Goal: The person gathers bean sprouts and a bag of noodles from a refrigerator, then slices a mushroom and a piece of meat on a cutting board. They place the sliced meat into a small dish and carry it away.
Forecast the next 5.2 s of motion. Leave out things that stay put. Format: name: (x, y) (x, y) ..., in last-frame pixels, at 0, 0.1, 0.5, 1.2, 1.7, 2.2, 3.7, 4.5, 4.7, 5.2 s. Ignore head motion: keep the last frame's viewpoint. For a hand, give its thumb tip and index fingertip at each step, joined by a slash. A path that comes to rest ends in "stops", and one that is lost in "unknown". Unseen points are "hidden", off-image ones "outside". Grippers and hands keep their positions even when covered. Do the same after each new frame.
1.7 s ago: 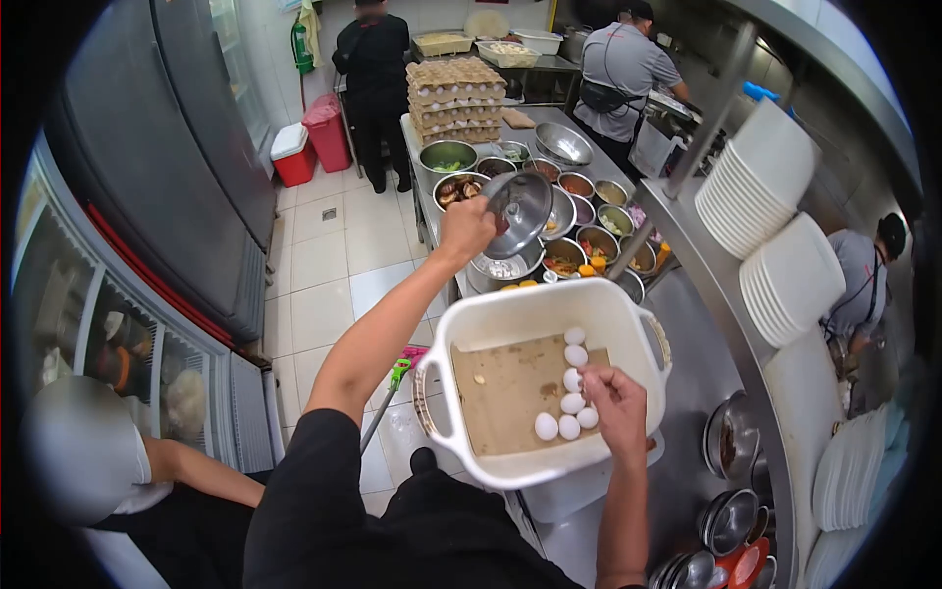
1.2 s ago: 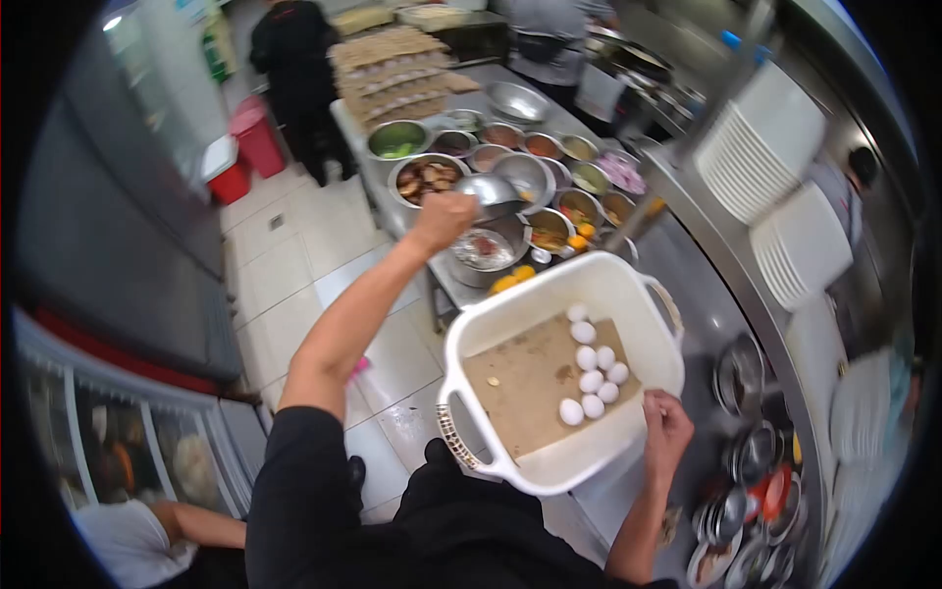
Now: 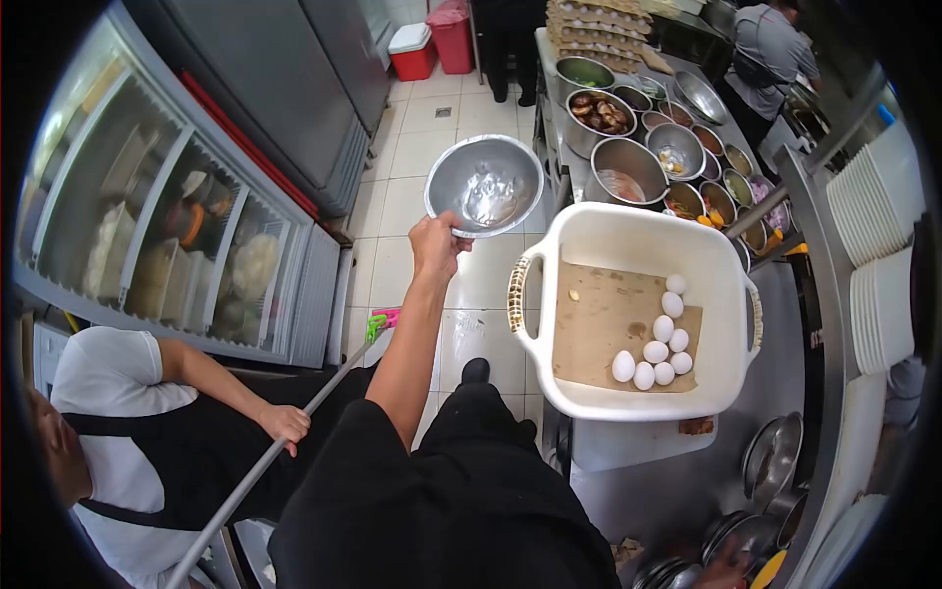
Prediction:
steel mixing bowl: (484, 186) (460, 197) (356, 200) (276, 161) (270, 173) (333, 199) (225, 271) (193, 271) (168, 227) (172, 190)
empty steel bowl: (740, 542) (719, 528) (677, 509) hidden hidden hidden hidden hidden hidden hidden
glass refrigerator door: (177, 221) (177, 221) (177, 221) (177, 221) (130, 219) (134, 227) (262, 61) (227, 46) stops
left hand: (458, 211)/(451, 212) (433, 224)/(429, 222) (336, 226)/(335, 225) (260, 192)/(261, 191) (75, 281)/(69, 311) (62, 302)/(69, 328) (232, 171)/(211, 156) (186, 298)/(184, 298) (159, 253)/(161, 251) (163, 217)/(162, 215)
right hand: (734, 537)/(737, 546) (690, 524)/(701, 530) (645, 507)/(661, 507) (298, 139)/(331, 141) (289, 166)/(293, 172) (350, 189)/(360, 189) (240, 247)/(250, 256) (112, 157)/(108, 153) (118, 180)/(107, 180) (122, 184)/(110, 187)

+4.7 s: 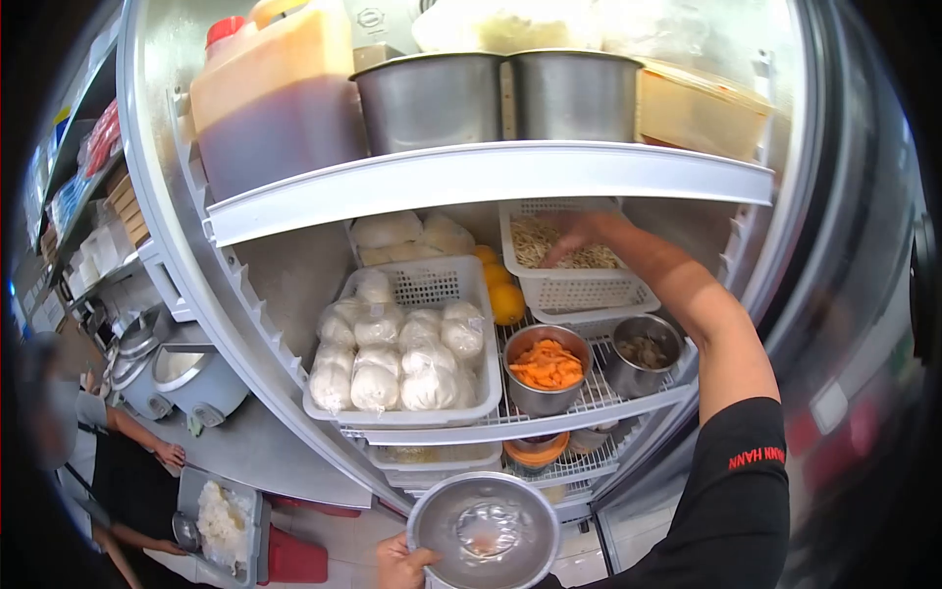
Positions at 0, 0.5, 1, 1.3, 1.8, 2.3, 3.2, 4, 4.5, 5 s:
steel mixing bowl: (484, 532) (557, 497) (557, 476) (559, 470) (541, 486) (525, 476) (547, 470) (533, 495) (528, 499) (533, 503)
white basket of bean sprouts: (567, 250) (567, 250) (567, 250) (567, 250) (567, 250) (567, 250) (567, 250) (559, 250) (502, 251) (503, 251)
handful of bean sprouts: hidden hidden (562, 211) (588, 204) (526, 494) (528, 481) (544, 474) (532, 500) (527, 504) (532, 508)
left hand: (429, 551)/(437, 542) (499, 511)/(506, 493) (505, 490)/(510, 477) (510, 483)/(514, 475) (491, 500)/(495, 491) (475, 497)/(476, 493) (493, 487)/(497, 478) (486, 510)/(488, 504) (484, 518)/(486, 510) (491, 521)/(495, 511)
right hand: (548, 265)/(539, 216) (547, 264)/(535, 222) (561, 207)/(566, 201) (586, 187)/(579, 184) (549, 486)/(522, 458) (567, 255)/(576, 247) (603, 248)/(598, 232) (579, 283)/(569, 260) (538, 218)/(542, 214) (572, 300)/(590, 265)

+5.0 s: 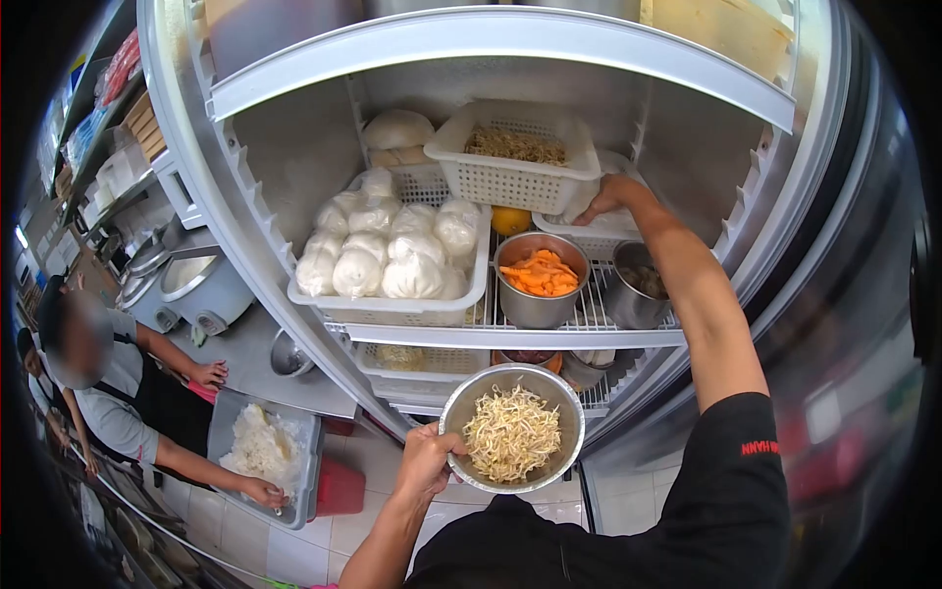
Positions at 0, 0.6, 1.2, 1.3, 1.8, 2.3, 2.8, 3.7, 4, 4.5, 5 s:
steel mixing bowl: (511, 428) (485, 430) (351, 202) (357, 201) stops
handful of bean sprouts: (509, 434) (486, 430) (352, 209) (357, 209) stops
large translucent plastic bag of packs: (596, 203) (595, 199) (604, 203) (604, 204) (600, 206) (602, 188) (613, 196) (603, 182) (599, 185) stops
left hand: (462, 439)/(468, 429) (420, 437)/(427, 414) (283, 205)/(289, 231) (280, 208)/(285, 241) (564, 263)/(550, 261) (617, 223)/(610, 192) (613, 216)/(595, 201) (606, 214)/(595, 218) (604, 217)/(593, 220) (627, 226)/(615, 219) (491, 229)/(486, 226)
right hand: (581, 218)/(605, 189) (604, 191)/(605, 183) (595, 202)/(601, 182) (596, 202)/(600, 180) (598, 199)/(593, 181) (586, 177)/(600, 171) (597, 183)/(593, 177) (600, 145)/(604, 131) (602, 134)/(610, 128) (597, 188)/(602, 183) (622, 216)/(610, 184)

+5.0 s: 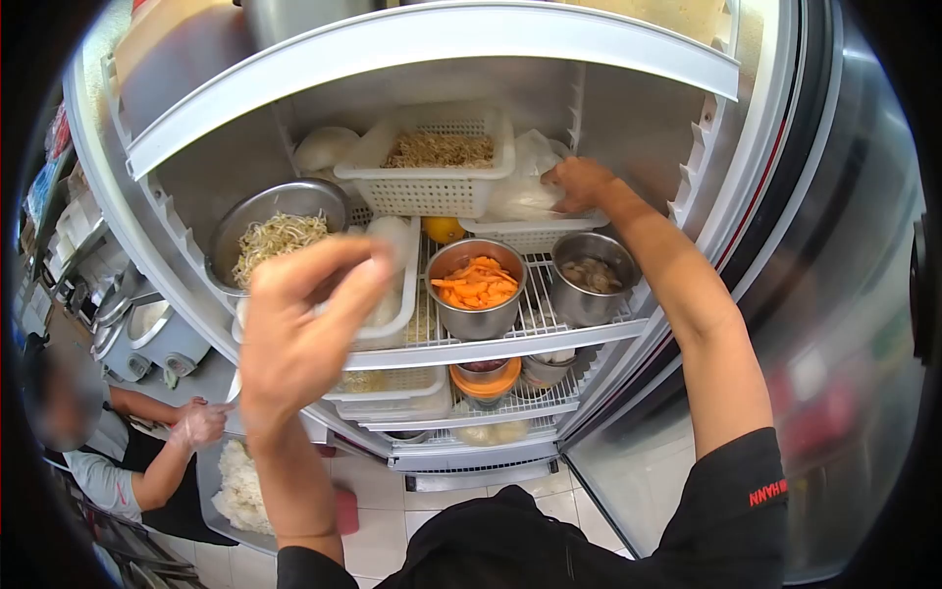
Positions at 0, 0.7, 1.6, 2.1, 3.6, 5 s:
white basket of bean sprouts: (431, 162) (431, 162) (431, 162) (520, 168) hidden hidden
flat white block of noodles: hidden (547, 153) (381, 457) (277, 539) hidden hidden
clear plastic noodle bag with label: hidden (547, 153) (379, 460) (276, 540) hidden hidden
left hand: (379, 260)/(381, 254) (410, 377)/(416, 385) (331, 475)/(341, 421) (262, 560)/(250, 526) unknown
right hand: (562, 208)/(547, 175) (580, 146)/(559, 135) (438, 257)/(421, 194) (532, 200)/(527, 166) unknown

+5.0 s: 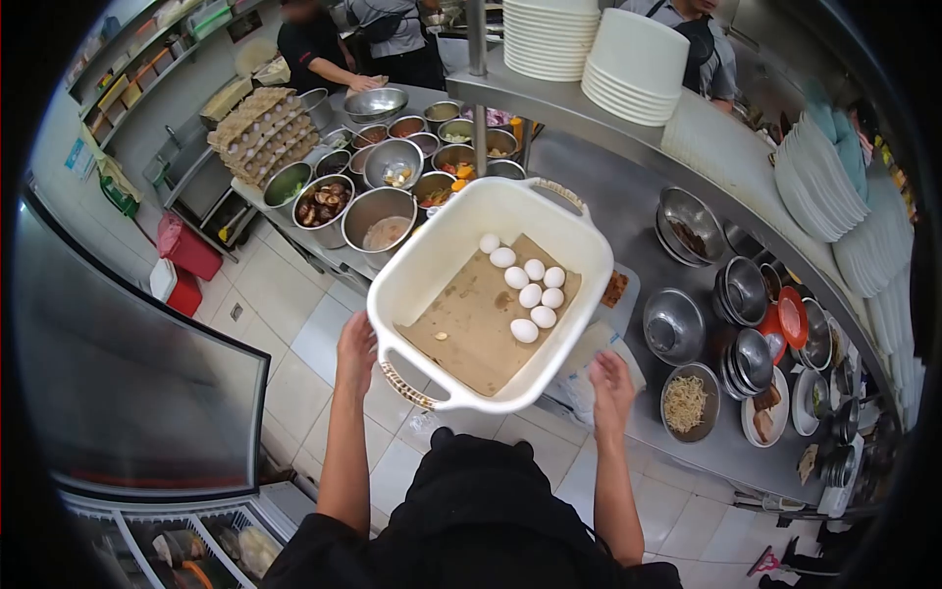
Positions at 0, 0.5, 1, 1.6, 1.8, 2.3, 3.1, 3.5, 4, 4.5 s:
flat white block of noodles: (592, 371) (592, 371) (592, 371) (592, 371) (592, 371) (592, 371) (592, 371) (608, 339) (547, 327) (561, 326)
clear plastic noodle bag with label: (592, 371) (592, 371) (592, 371) (592, 371) (592, 371) (592, 371) (592, 371) (610, 339) (558, 322) (569, 319)
white plastic tub of eggs: (489, 294) (460, 313) (292, 280) (292, 157) (302, 143) (315, 138) (324, 142) stops
left hand: (358, 311)/(381, 311) (365, 325)/(374, 302) (215, 320)/(226, 294) (220, 200)/(233, 187) (230, 180)/(245, 171) (239, 152)/(251, 153) (201, 188)/(215, 176) (530, 313)/(533, 321) (547, 278)/(554, 284) (569, 274)/(557, 279)
right hand: (591, 364)/(606, 350) (535, 376)/(558, 347) (362, 321)/(382, 285) (313, 170)/(338, 158) (317, 157)/(342, 148) (327, 145)/(351, 139) (520, 336)/(545, 305) (612, 353)/(612, 342) (616, 313)/(595, 305) (606, 324)/(591, 320)

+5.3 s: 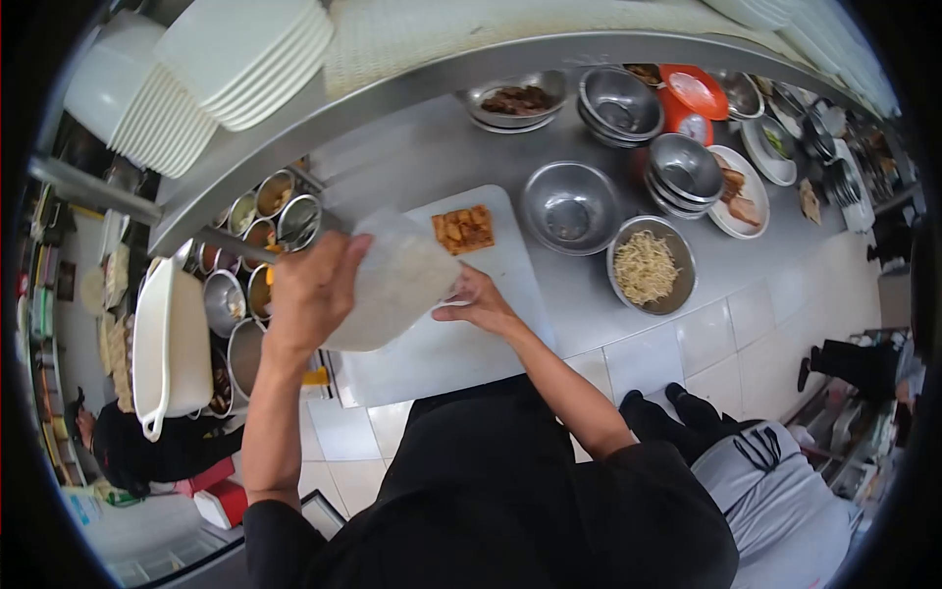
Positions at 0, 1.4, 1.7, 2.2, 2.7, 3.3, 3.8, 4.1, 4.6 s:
clear plastic noodle bag with label: (386, 280) (322, 273) (340, 278) (330, 279) (231, 316) (254, 354) (264, 357) stops
perforated steel colander: (515, 99) (643, 169) (700, 224) (719, 220) (575, 122) (513, 115) stops
pile of meat slices: (517, 100) (656, 170) (700, 250) (655, 266) stops
browned piece of meat: (462, 230) (462, 230) (462, 230) (462, 230) (462, 230) (462, 230) (449, 229) (469, 232) (491, 234)
yellow-handled knife: (304, 374) (304, 374) (304, 374) (304, 374) (304, 374) (304, 374) (304, 374) (304, 374) (246, 411)
left hand: (365, 242)/(343, 266) (273, 257)/(281, 281) (282, 260)/(292, 283) (271, 273)/(280, 297) (151, 348)/(176, 358) (220, 353)/(224, 374) (235, 351)/(238, 346) (276, 372)/(268, 370) (223, 417)/(225, 425)
right hand: (440, 313)/(439, 258) (692, 221)/(685, 229) (739, 281)/(739, 293) (753, 286)/(755, 295) (614, 118)/(614, 125) (526, 114)/(529, 122) (451, 244)/(430, 204) (469, 249)/(459, 206) (375, 271)/(371, 231)

